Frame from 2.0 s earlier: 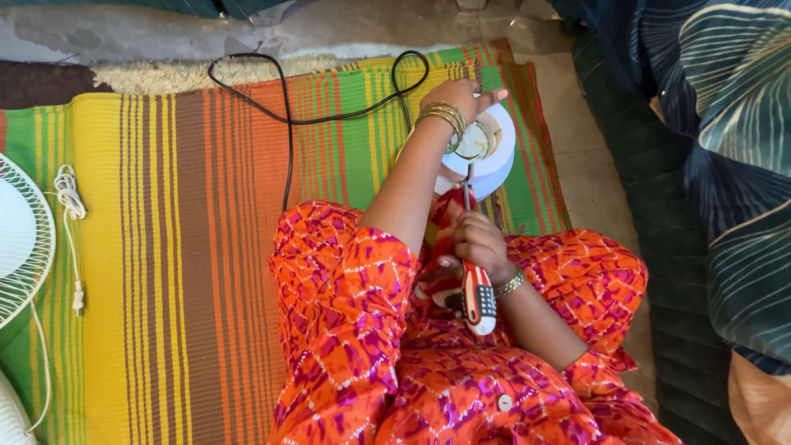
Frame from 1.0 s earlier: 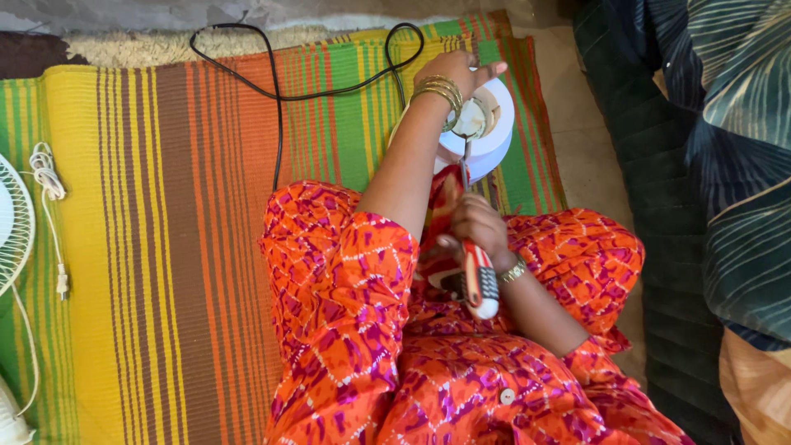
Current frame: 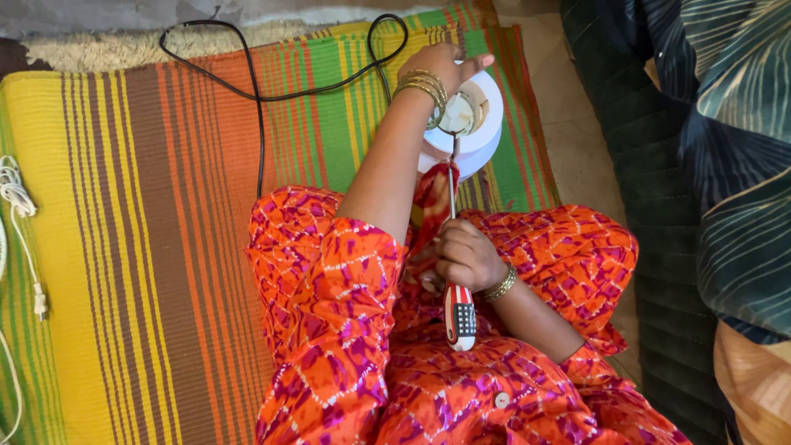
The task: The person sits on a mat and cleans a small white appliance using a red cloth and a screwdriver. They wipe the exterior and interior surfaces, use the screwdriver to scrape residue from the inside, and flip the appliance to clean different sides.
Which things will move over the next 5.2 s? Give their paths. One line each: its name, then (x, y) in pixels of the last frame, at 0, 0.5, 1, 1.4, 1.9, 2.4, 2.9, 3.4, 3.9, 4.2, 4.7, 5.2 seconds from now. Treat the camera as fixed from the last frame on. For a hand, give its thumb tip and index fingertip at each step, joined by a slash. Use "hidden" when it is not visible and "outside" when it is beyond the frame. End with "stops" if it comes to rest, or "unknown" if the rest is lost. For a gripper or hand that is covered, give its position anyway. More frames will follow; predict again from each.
white blender base with black cord: (461, 125) (462, 125) (463, 128) (462, 120) (446, 142) (452, 138) (457, 121) (460, 114) (459, 113) (449, 130) (451, 126) (433, 144)
screwdriver with flag-pattern handle: (457, 282) (468, 272) (466, 265) (500, 190) (495, 76) (480, 34) (545, 120) (532, 159) (522, 168) (519, 59) (484, 13) (478, 84)
red patterned cloth: (429, 222) (428, 225) (426, 221) (437, 235) (435, 237) (435, 235) (436, 236) (437, 237) (440, 240) (437, 240) (433, 240) (439, 260)
left hand: (493, 60)/(459, 65) (492, 68)/(460, 63) (492, 68)/(460, 64) (489, 66)/(463, 65) (465, 73)/(456, 65) (461, 73)/(456, 70) (486, 66)/(456, 68) (490, 65)/(458, 68) (492, 66)/(463, 70) (473, 69)/(461, 65) (447, 60)/(457, 65) (459, 73)/(453, 62)
right hand: (419, 274)/(440, 265) (423, 253)/(451, 248) (418, 244)/(442, 239) (446, 175)/(470, 183) (444, 92)/(462, 90) (446, 51)/(466, 53) (486, 123)/(515, 118) (478, 131)/(507, 137) (467, 140)/(494, 147) (466, 69)/(493, 64) (455, 21)/(468, 35) (440, 94)/(463, 89)

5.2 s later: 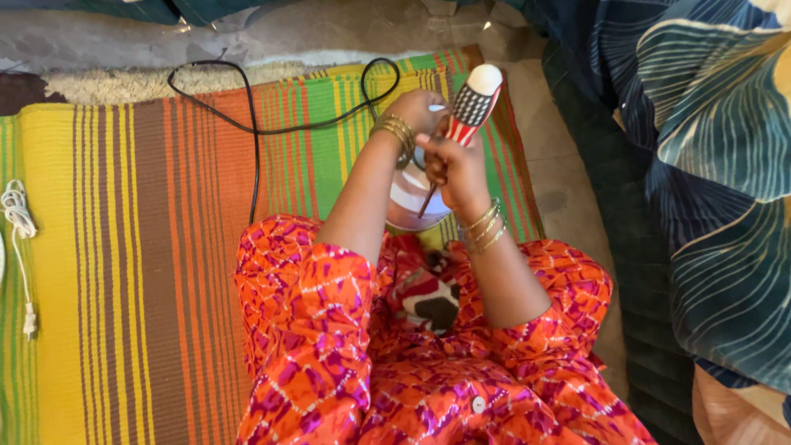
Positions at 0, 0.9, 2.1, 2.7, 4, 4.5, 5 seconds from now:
white blender base with black cord: (419, 185) (411, 163) stops
screwdriver with flag-pattern handle: (460, 133) (600, 155) (618, 148) (600, 185) (635, 171) (648, 179) (643, 174)
red patterned cloth: (423, 292) (423, 292) (468, 161) (441, 158) (344, 210) (391, 118) hidden
left hand: (448, 118)/(443, 107) (430, 140)/(428, 138) (478, 107)/(479, 67) (344, 137)/(338, 113) (287, 111)/(291, 118) outside unknown
right hand: (425, 141)/(446, 137) (580, 129)/(586, 141) (606, 116)/(612, 129) (605, 177)/(576, 160) (634, 138)/(624, 148) (679, 161)/(636, 154) (678, 156)/(636, 151)

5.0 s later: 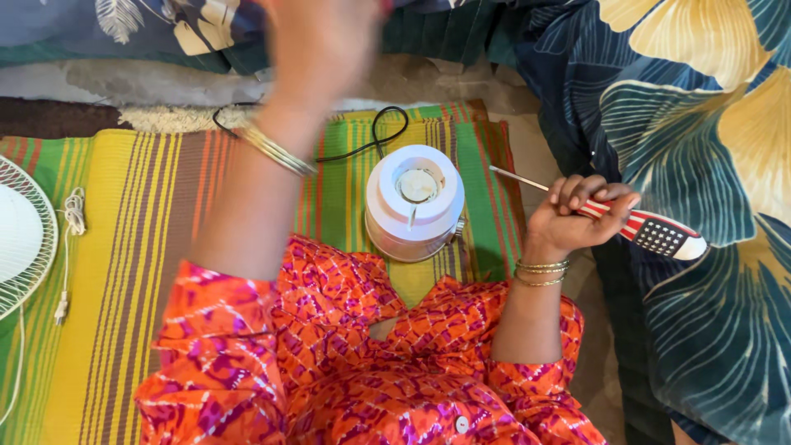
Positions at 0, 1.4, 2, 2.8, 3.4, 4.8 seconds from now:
white blender base with black cord: (414, 203) (382, 220) (375, 211) (380, 214) (380, 207) (383, 203)
screwdriver with flag-pattern handle: (612, 218) (430, 112) (414, 124) (442, 111) (425, 148) (394, 113)
red patterned cloth: hidden (357, 180) (336, 162) (366, 173) (359, 171) (357, 170)
right hand: (641, 202)/(605, 197) (412, 112)/(418, 118) (400, 133)/(405, 147) (414, 97)/(426, 104) (401, 143)/(411, 149) (367, 101)/(378, 121)

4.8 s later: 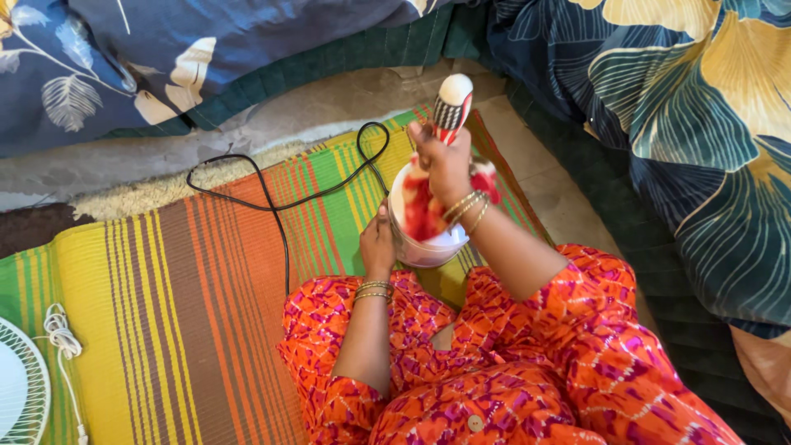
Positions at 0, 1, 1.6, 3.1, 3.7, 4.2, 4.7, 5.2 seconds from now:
screwdriver with flag-pattern handle: (445, 133) (449, 144) (494, 122) (514, 142) (465, 161) (487, 154) (496, 159) (532, 173)
red patterned cloth: (433, 201) (436, 213) (439, 210) (444, 176) (436, 213) (433, 212) (441, 213) (445, 211)
left hand: (382, 208)/(385, 203) (397, 222)/(387, 200) (398, 226)/(388, 201) (405, 214)/(387, 199) (404, 221)/(388, 199) stops
right hand: (413, 129)/(429, 145) (417, 149)/(431, 162) (458, 129)/(474, 134) (481, 136)/(495, 146) (436, 157)/(452, 166) (453, 155)/(468, 158) (464, 158)/(483, 164) (499, 166)/(512, 173)

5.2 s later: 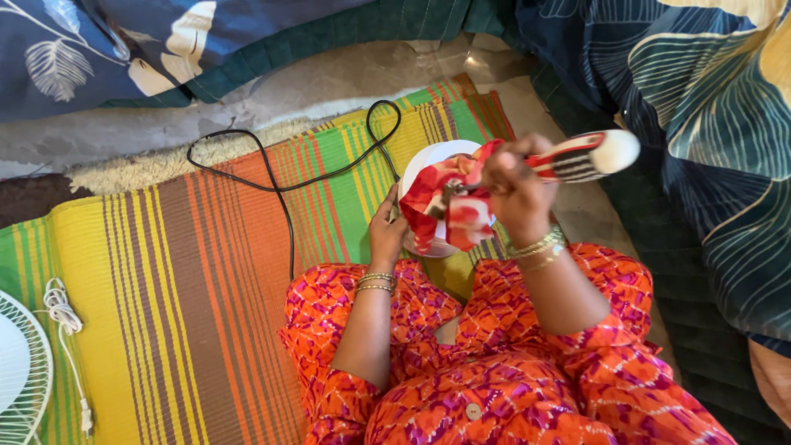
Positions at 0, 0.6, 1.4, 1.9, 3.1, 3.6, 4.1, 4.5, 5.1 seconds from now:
white blender base with black cord: (440, 201) (437, 213) (433, 205) (437, 211) (443, 207) (463, 205) stops
screwdriver with flag-pattern handle: (544, 167) (464, 144) (509, 122) (500, 164) (638, 133) (601, 161) (568, 186) (544, 205) (544, 205)
red patterned cloth: (450, 200) (440, 185) (458, 198) (448, 169) (447, 187) (493, 184) (577, 217) (509, 295) (486, 307)
left hand: (409, 210)/(397, 185) (415, 205)/(395, 187) (417, 203)/(395, 187) (415, 203)/(394, 188) (407, 207)/(393, 188) (501, 217)/(447, 165) (566, 247)/(570, 239) (486, 282)/(493, 270) (458, 273)/(456, 268)
right hand: (509, 157)/(523, 165) (431, 136)/(443, 136) (476, 110)/(494, 114) (466, 146)/(493, 149) (579, 131)/(588, 136) (496, 174)/(510, 168) (501, 154)/(499, 152) (507, 137)/(506, 136) (509, 135)/(506, 128)

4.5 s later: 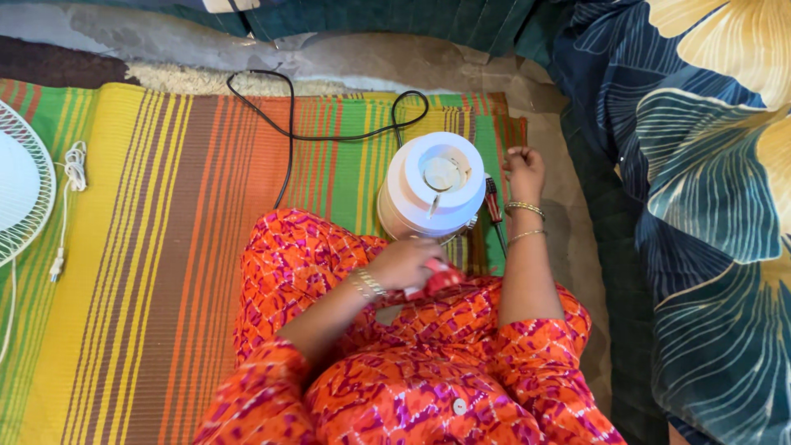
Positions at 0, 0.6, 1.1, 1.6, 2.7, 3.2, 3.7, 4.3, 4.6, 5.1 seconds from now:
white blender base with black cord: (433, 188) (433, 188) (432, 206) (426, 201) (414, 205) (415, 209) (414, 207) (405, 183) (374, 167) (382, 172)
red patterned cloth: (438, 277) (409, 275) (388, 265) (387, 276) hidden hidden hidden hidden hidden hidden
left hand: (434, 270)/(445, 263) (413, 254)/(416, 252) (376, 199)/(405, 210) (375, 193)/(405, 194) (367, 189)/(394, 195) (368, 194)/(393, 201) (366, 191)/(390, 197) (366, 194)/(390, 199) stops
right hand: (512, 153)/(512, 152) (505, 143)/(507, 137) (481, 197)/(459, 173) (456, 226)/(441, 203) (482, 188)/(452, 180) (489, 181)/(460, 171) (490, 173)/(458, 164) (435, 123)/(439, 138) (376, 113)/(387, 109) (385, 129)/(402, 127)

